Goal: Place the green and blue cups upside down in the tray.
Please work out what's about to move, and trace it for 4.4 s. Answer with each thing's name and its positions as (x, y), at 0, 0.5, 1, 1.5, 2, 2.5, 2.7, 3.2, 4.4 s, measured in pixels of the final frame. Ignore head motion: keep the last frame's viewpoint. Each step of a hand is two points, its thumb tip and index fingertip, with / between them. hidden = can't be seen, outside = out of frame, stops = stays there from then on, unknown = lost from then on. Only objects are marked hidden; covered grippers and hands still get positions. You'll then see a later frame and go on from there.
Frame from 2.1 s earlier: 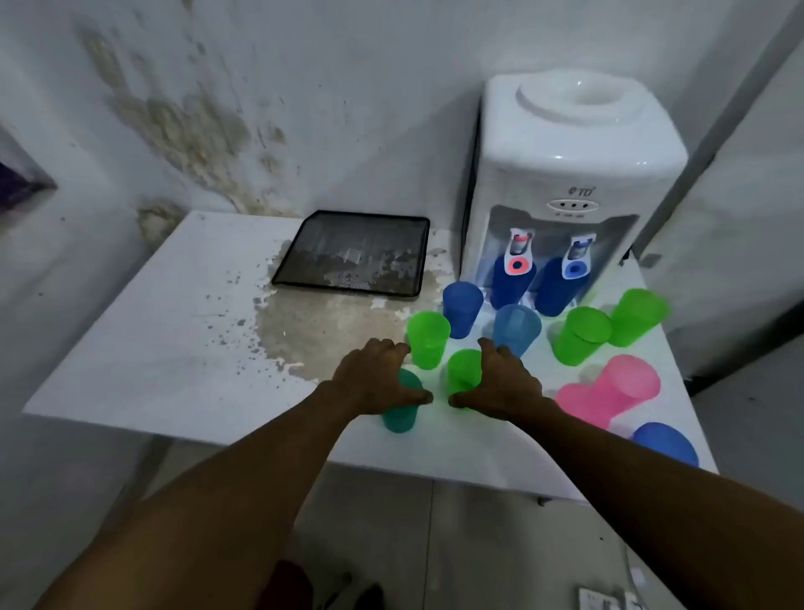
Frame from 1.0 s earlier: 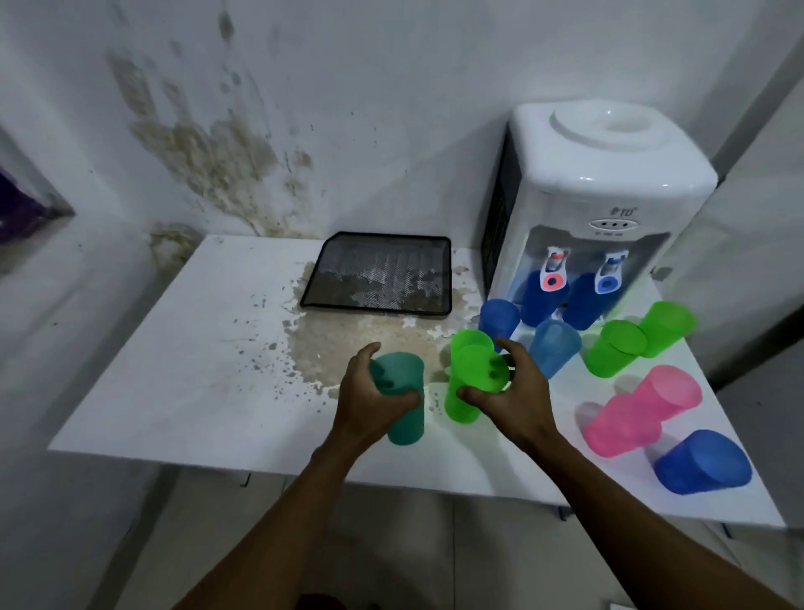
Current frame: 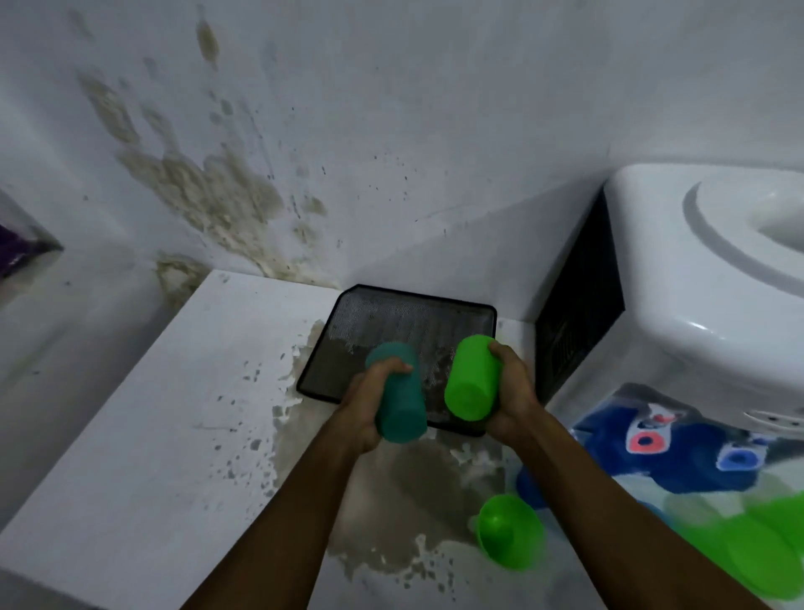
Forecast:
teal plastic cup: (398, 392) (407, 316) (425, 300) stops
green plastic cup: (474, 377) (465, 327) (461, 309) stops
green plastic cup: (509, 531) (509, 531) (509, 531) (509, 531) (509, 531) (509, 531) (509, 531) (497, 520) (412, 344)
dark blue plastic cup: (529, 488) (529, 488) (529, 488) (529, 488) (529, 488) (529, 488) (529, 488) (543, 466) (466, 363)
left hand: (412, 374)/(410, 375) (416, 313)/(395, 308) (435, 316)/(412, 281) (438, 320)/(423, 279) (434, 331)/(414, 291) (499, 457)/(487, 428) (529, 568)/(513, 460) (502, 567)/(499, 494) (418, 352)/(396, 334)
right hand: (482, 345)/(465, 352) (452, 322)/(477, 314) (455, 314)/(473, 288) (456, 322)/(469, 287) (460, 348)/(485, 315) (514, 439)/(528, 404) (531, 462)/(554, 420) (521, 486)/(556, 432) (469, 334)/(445, 353)

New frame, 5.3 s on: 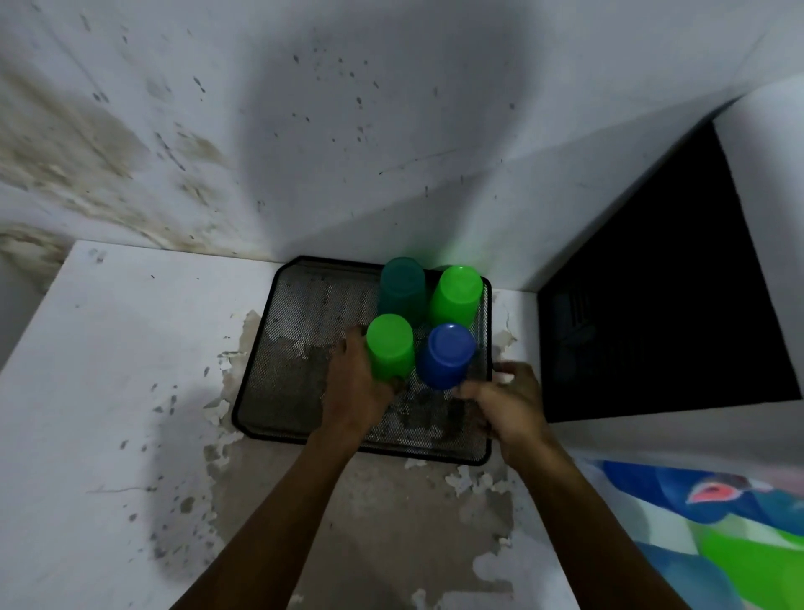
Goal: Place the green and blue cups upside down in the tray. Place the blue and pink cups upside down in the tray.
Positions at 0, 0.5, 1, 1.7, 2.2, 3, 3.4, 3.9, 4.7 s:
light blue plastic cup: (682, 577) (682, 577) (682, 577) (682, 577) (686, 602) (466, 531) (385, 471) (381, 395) (393, 395)
pink plastic cup: outside outside outside outside outside (557, 580) (480, 470) (455, 407) (450, 408)
left hand: (404, 383)/(370, 333) (410, 373)/(378, 329) (402, 421)/(386, 402) outside/(663, 526) outside/(684, 558) (475, 505)/(459, 509) (390, 469)/(389, 469) (397, 436)/(355, 379) (418, 432)/(380, 379)
right hand: (453, 387)/(481, 367) (441, 368)/(468, 320) (473, 456)/(495, 429) outside outside outside/(635, 558) (519, 457)/(495, 448) (462, 385)/(423, 408) (493, 402)/(477, 428)

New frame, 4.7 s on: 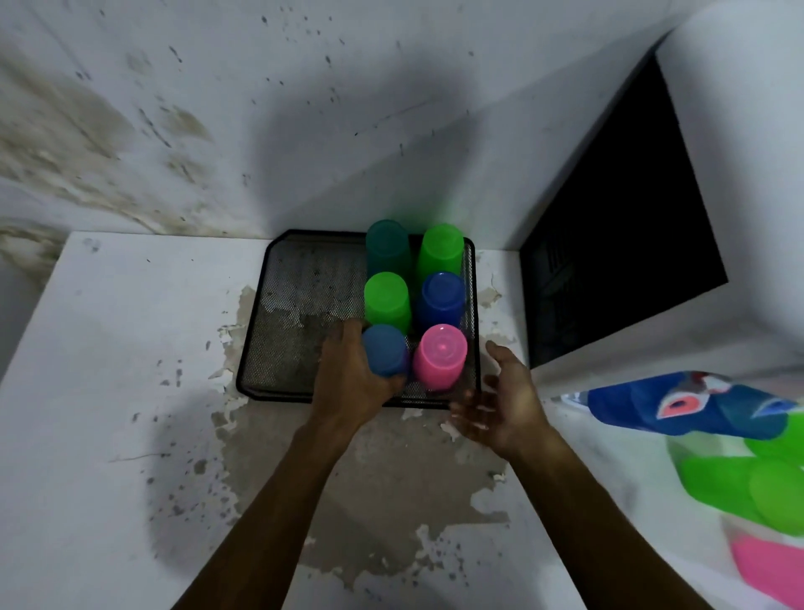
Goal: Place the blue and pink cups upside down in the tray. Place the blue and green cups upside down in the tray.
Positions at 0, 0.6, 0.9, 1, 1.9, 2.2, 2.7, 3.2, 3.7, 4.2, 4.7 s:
dark blue plastic cup: (628, 404) (628, 404) (628, 404) (628, 404) (628, 404) (636, 396) (600, 446) (426, 453) (300, 385) (322, 353) (325, 358)
green plastic cup: (746, 489) (746, 489) (746, 489) (746, 489) (746, 489) (743, 474) (694, 505) (552, 503) (430, 398) (429, 342) (403, 327)
left hand: (410, 378)/(373, 333) (408, 383)/(373, 327) (425, 389)/(368, 323) (439, 397)/(382, 334) (674, 466)/(617, 381) (695, 440)/(634, 369) (660, 500)/(607, 434) (459, 449)/(415, 418) (316, 387)/(286, 389) (341, 370)/(302, 338) (306, 342)/(258, 301)
right hand: (479, 346)/(466, 372) (426, 382)/(458, 316) (451, 409)/(492, 347) (473, 423)/(516, 364) (736, 503)/outside (734, 495)/outside (678, 535)/(745, 489) (550, 498)/(581, 449) (401, 415)/(453, 326) (394, 343)/(439, 290) (361, 322)/(415, 275)

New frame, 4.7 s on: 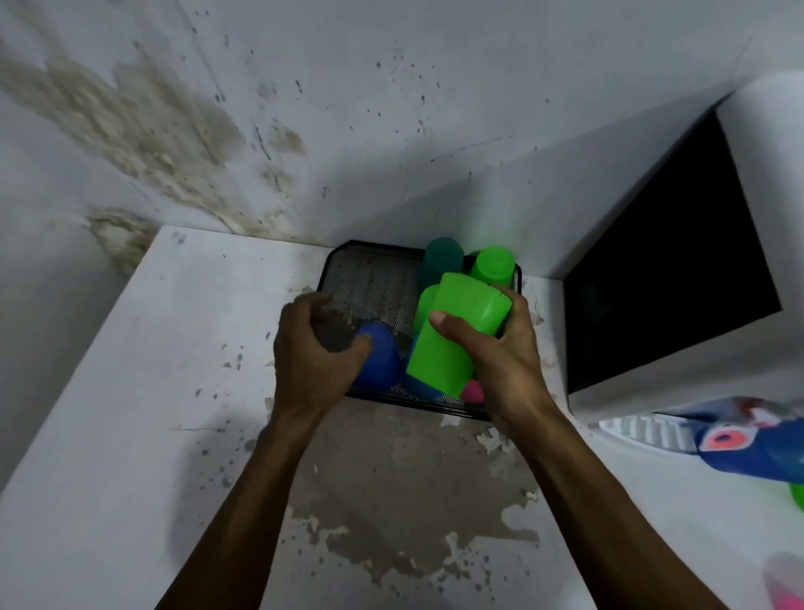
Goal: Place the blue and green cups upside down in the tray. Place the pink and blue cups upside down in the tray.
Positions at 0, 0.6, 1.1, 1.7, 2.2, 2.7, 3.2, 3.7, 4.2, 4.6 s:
green plastic cup: (457, 333) (302, 308) (326, 351) (329, 344) (324, 348) stops
pink plastic cup: (789, 600) (789, 600) (789, 600) (789, 600) (789, 600) (789, 600) outside (703, 558) (504, 482) (347, 391)
dark blue plastic cup: outside outside outside outside outside outside outside outside (639, 528) (479, 401)
left hand: (372, 336)/(332, 295) (318, 326)/(269, 311) (340, 371)/(310, 328) (355, 376)/(303, 290) (579, 453)/(563, 397) outside outside outside/(790, 557) (587, 507)/(514, 436) (320, 368)/(327, 345)
right hand: (432, 318)/(476, 286) (426, 321)/(460, 296) (460, 349)/(482, 325) (482, 386)/(502, 356) (640, 504)/(654, 482) outside outside outside outside/(732, 533) (483, 408)/(511, 355)

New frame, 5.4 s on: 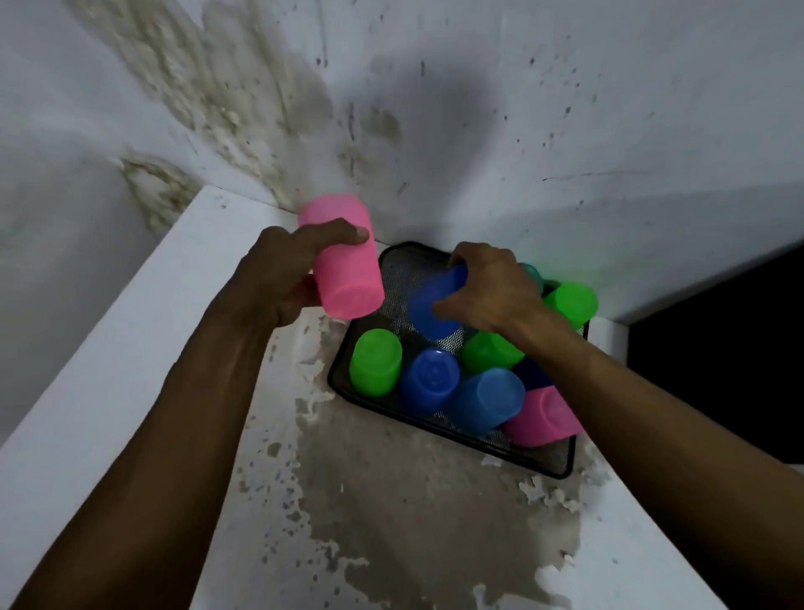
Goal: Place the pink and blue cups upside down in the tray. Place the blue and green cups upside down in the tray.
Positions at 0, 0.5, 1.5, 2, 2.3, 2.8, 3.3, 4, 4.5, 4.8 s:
pink plastic cup: (342, 255) (382, 302) (393, 324) (398, 312) stops
dark blue plastic cup: (437, 303) (433, 328) (443, 319) (452, 321) stops
dark blue plastic cup: outside outside outside outside outside outside outside outside (524, 420) (452, 272)
green plastic cup: outside outside outside outside outside outside outside outside (597, 475) (540, 336)
left hand: (362, 236)/(344, 238) (401, 311)/(366, 269) (422, 317)/(407, 258) (538, 311)/(527, 266) (715, 481)/(722, 463) outside/(777, 542) outside outside/(798, 609) (544, 452)/(506, 396) (469, 305)/(415, 265)
right hand: (435, 310)/(450, 270) (448, 339)/(442, 300) (452, 341)/(443, 281) (566, 371)/(584, 326) (732, 521)/(747, 500) outside outside outside (655, 493)/(684, 434) (540, 351)/(598, 323)

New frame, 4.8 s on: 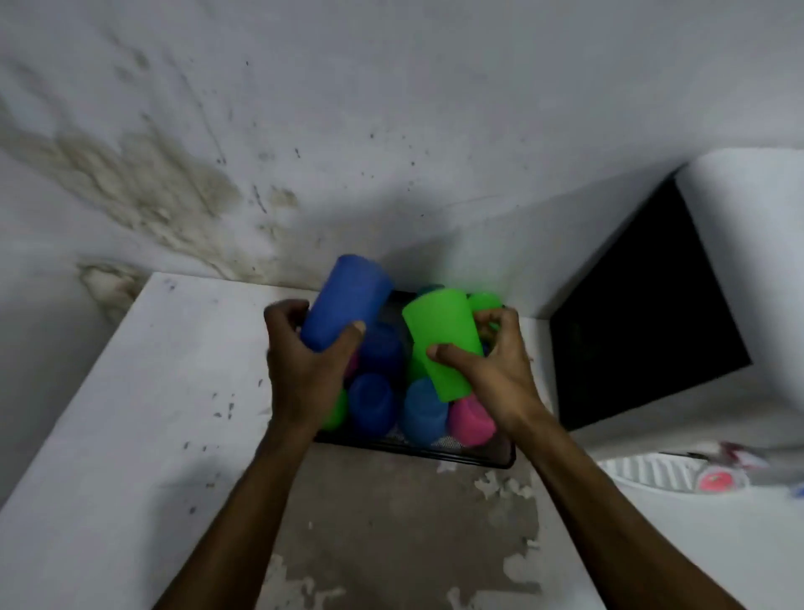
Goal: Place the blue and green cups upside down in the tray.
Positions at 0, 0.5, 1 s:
dark blue plastic cup: (345, 303) (319, 285) (342, 292)
green plastic cup: (446, 342) (384, 296) (384, 313)
left hand: (362, 327)/(312, 304) (334, 300)/(308, 268) (349, 315)/(337, 278)
right hand: (429, 352)/(470, 319) (365, 302)/(384, 266) (381, 313)/(379, 282)

